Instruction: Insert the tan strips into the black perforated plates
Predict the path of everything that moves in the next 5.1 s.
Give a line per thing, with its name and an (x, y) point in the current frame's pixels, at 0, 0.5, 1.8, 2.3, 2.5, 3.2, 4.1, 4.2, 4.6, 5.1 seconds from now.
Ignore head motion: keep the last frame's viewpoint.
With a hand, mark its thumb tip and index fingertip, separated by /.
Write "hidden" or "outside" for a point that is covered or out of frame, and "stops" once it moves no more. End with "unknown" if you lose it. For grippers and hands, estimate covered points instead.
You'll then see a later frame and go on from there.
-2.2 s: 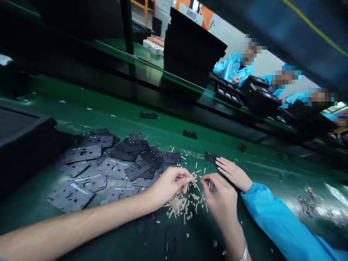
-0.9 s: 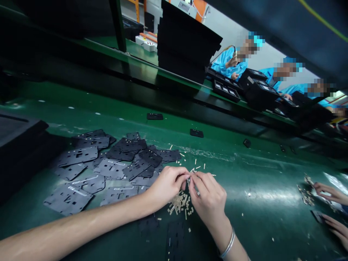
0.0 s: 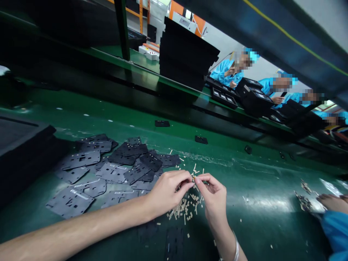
black perforated plate: (162, 123) (162, 123) (162, 123) (162, 123) (162, 123) (162, 123) (201, 183) (199, 186) stops
small tan strip: (194, 179) (193, 178) (205, 177) (192, 180) (193, 178) (204, 177) stops
left hand: (192, 182)/(190, 189) (190, 179)/(190, 191) (179, 182)/(177, 188) (193, 179)/(190, 187) (193, 182)/(189, 188) (183, 166)/(191, 165) (200, 181)/(189, 177) (199, 185)/(189, 181) (196, 187)/(191, 185) (195, 187)/(192, 186)
right hand: (196, 180)/(196, 182) (195, 184)/(193, 186) (207, 180)/(205, 181) (195, 186)/(190, 184) (197, 183)/(194, 181) (205, 177)/(207, 181) (208, 178)/(208, 181) (207, 180)/(208, 183) (204, 181)/(204, 184) (204, 180)/(205, 183)

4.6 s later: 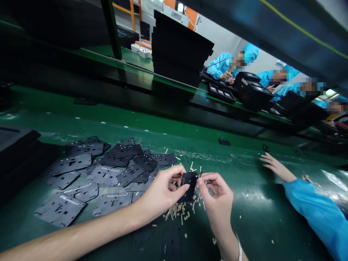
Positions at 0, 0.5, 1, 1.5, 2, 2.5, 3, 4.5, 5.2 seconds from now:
black perforated plate: (188, 186) (188, 187) (188, 187) (190, 192) (196, 187) (187, 181) (189, 184) (170, 128) (170, 128)
left hand: (191, 186)/(186, 184) (190, 186)/(187, 186) (190, 187)/(185, 187) (195, 192)/(187, 186) (198, 202)/(201, 174) (190, 190)/(195, 168) (185, 187)/(201, 170) (172, 163)/(178, 165) (172, 166)/(175, 169)
right hand: (199, 180)/(200, 183) (199, 178)/(200, 181) (199, 178)/(200, 181) (200, 183)/(202, 185) (200, 185)/(201, 187) (197, 186)/(200, 186) (195, 196)/(200, 193) (180, 184)/(179, 187) (180, 184)/(178, 187)

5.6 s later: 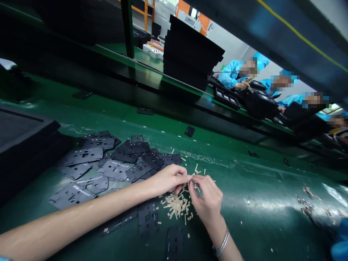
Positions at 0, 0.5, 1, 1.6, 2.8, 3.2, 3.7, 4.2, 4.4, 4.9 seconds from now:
black perforated plate: (145, 111) (145, 111) (145, 111) (145, 111) (145, 111) (172, 118) (186, 136) (203, 183) (201, 183) (198, 182)
small tan strip: (191, 178) (193, 177) (192, 177) (191, 177) (191, 185) (196, 179) (200, 179) stops
left hand: (192, 176)/(185, 185) (191, 178)/(193, 184) (187, 180)/(188, 188) (188, 178)/(191, 185) (190, 179)/(187, 186) (171, 120)/(173, 117) (184, 139)/(181, 138) (198, 190)/(191, 180) (195, 191)/(191, 184) (194, 192)/(193, 183)
right hand: (193, 183)/(190, 182) (196, 179)/(195, 179) (195, 182)/(192, 184) (196, 183)/(192, 180) (196, 187)/(194, 188) (201, 182)/(199, 184) (202, 181)/(201, 184) stops

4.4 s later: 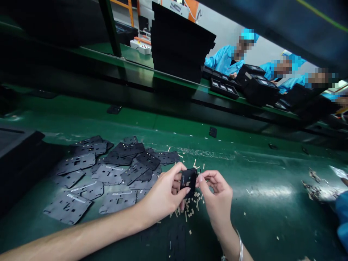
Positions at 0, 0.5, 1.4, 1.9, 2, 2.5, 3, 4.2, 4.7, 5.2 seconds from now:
black perforated plate: (189, 183) (183, 181) (179, 181) (179, 181) (179, 181) (181, 180) (185, 180) hidden (174, 122) (174, 122)
left hand: (192, 189)/(187, 182) (190, 189)/(188, 180) (190, 188)/(191, 182) (190, 190)/(191, 183) (191, 190)/(190, 183) (195, 188)/(191, 180) (198, 195)/(194, 168) (174, 132)/(187, 114) (183, 166)/(189, 167) (183, 170)/(186, 172)
right hand: (200, 177)/(200, 179) (200, 176)/(200, 178) (201, 175)/(201, 178) (199, 174)/(199, 178) (199, 174)/(200, 178) (203, 171)/(202, 172) (199, 180)/(201, 182) (203, 181)/(200, 183) (201, 181)/(202, 184) (200, 173)/(200, 179)

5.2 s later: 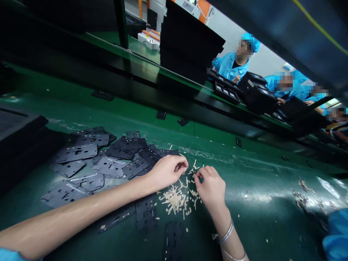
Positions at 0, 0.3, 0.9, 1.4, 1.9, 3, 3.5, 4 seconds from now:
left hand: (184, 169)/(187, 171) (185, 169)/(187, 172) (192, 175)/(190, 180) (191, 174)/(191, 180) (190, 171)/(190, 179) (189, 177)/(190, 183) (188, 171)/(191, 178) (188, 175)/(190, 182)
right hand: (200, 174)/(199, 179) (202, 173)/(201, 174) (195, 173)/(194, 177) (194, 175)/(192, 173) (200, 177)/(195, 176) (196, 177)/(193, 179) (197, 177)/(193, 174) (195, 179)/(192, 178)

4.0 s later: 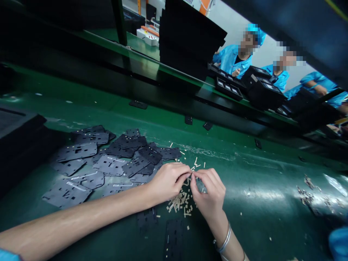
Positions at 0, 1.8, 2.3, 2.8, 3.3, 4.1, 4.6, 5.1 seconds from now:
black perforated plate: (189, 120) (198, 123) (206, 176) (207, 185) (206, 185) (208, 185) (211, 189) (211, 182)
small tan strip: (192, 172) (197, 174) (203, 173) (204, 173) (203, 174) (204, 173) (209, 172) hidden
left hand: (189, 173)/(191, 180) (200, 117)/(197, 116) (202, 180)/(194, 173) (205, 188)/(193, 180) (201, 189)/(194, 184) (202, 192)/(193, 186) (207, 195)/(200, 186) (206, 198)/(200, 178)
right hand: (196, 177)/(192, 176) (203, 173)/(199, 179) (206, 173)/(205, 175) (206, 175)/(206, 179) (205, 176)/(205, 178) (205, 174)/(205, 178) (213, 172)/(208, 173) (209, 182)/(210, 183)

